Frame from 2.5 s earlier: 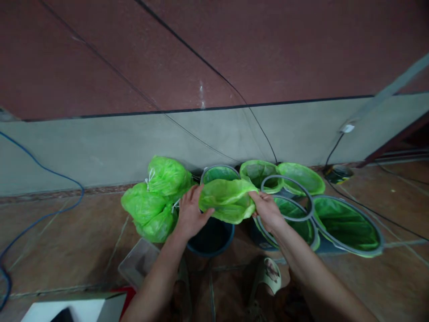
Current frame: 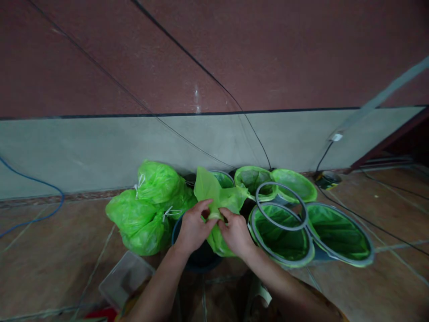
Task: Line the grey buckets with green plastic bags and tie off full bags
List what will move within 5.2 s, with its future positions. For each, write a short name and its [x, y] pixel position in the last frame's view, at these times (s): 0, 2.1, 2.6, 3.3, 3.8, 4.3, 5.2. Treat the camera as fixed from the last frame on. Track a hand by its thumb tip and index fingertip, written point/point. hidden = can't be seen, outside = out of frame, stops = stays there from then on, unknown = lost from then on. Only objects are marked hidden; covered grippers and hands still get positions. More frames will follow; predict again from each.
green plastic bag: [219, 206] hidden [177, 258] [205, 219] [204, 218] [203, 211] [225, 225]
right hand: [221, 220]/[214, 215] [229, 205]/[230, 205] [215, 230]/[206, 242] [257, 200]/[254, 194] [251, 211]/[248, 201] [264, 194]/[262, 195] unknown

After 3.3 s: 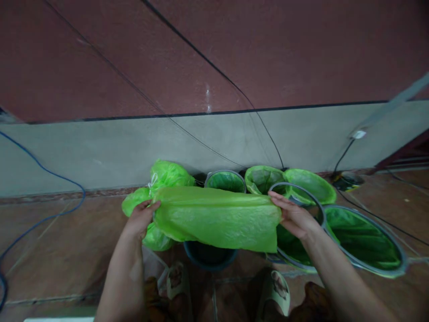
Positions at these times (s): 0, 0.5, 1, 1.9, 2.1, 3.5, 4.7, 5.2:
green plastic bag: [218, 217] [216, 217] [216, 210] [238, 224] [239, 221] [190, 218] [215, 239] [215, 241]
left hand: [163, 202]/[160, 201] [165, 215]/[164, 200] [155, 197]/[156, 195] [191, 221]/[192, 202] [187, 221]/[189, 212] unknown
right hand: [271, 200]/[268, 194] [265, 211]/[261, 201] [278, 194]/[276, 195] unknown

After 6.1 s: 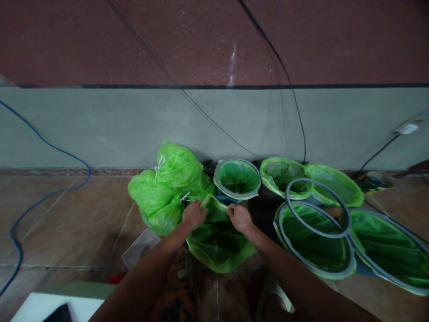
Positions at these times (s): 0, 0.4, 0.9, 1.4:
green plastic bag: [220, 240] [222, 230] [225, 229] [222, 223]
left hand: [205, 210]/[201, 206] [199, 199]/[200, 203] unknown
right hand: [228, 210]/[228, 209] [239, 200]/[238, 202] [242, 205]/[241, 212] [253, 226]/[250, 224]

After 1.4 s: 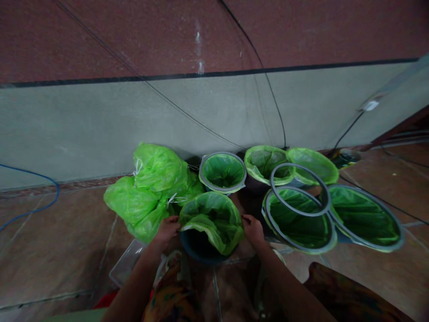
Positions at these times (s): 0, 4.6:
green plastic bag: [212, 222] [216, 242]
blue-grey bucket: [208, 240] [215, 244]
left hand: [182, 224]/[184, 221] [201, 214]/[206, 203]

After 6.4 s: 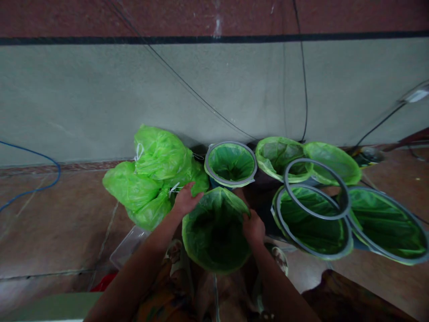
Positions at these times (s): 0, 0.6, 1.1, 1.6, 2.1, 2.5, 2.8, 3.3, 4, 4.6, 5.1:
left hand: [202, 194]/[196, 183] [202, 203]/[206, 204] [203, 206]/[206, 203] [188, 195]/[191, 198] [209, 199]/[208, 201] [202, 205]/[202, 196] [197, 199]/[191, 190] [203, 198]/[206, 197] [199, 207]/[206, 205] [211, 200]/[211, 198] [199, 194]/[195, 187]
right hand: [245, 214]/[247, 211] [230, 198]/[228, 196] [225, 197]/[224, 190] [243, 216]/[246, 209] [223, 195]/[223, 197] [231, 203]/[231, 201] [245, 220]/[248, 216] [229, 194]/[226, 195] [233, 205]/[224, 201] [227, 195]/[224, 193] [235, 206]/[236, 206]

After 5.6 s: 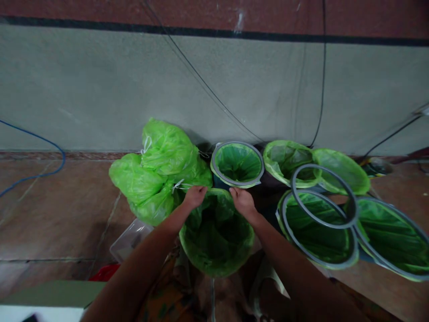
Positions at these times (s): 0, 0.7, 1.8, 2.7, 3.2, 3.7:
grey plastic bucket ring: [324, 196] [324, 196] [324, 196] [334, 195] [231, 219] [220, 227]
left hand: [206, 187]/[205, 197] [205, 196]/[200, 189] [206, 184]/[206, 190] [203, 191]/[202, 185] [185, 193]/[200, 200] [183, 220]/[187, 225]
right hand: [232, 190]/[232, 194] [227, 196]/[228, 191] [240, 196]/[243, 193] [328, 217]/[338, 221] [265, 235]/[264, 242] [251, 232]/[251, 238]

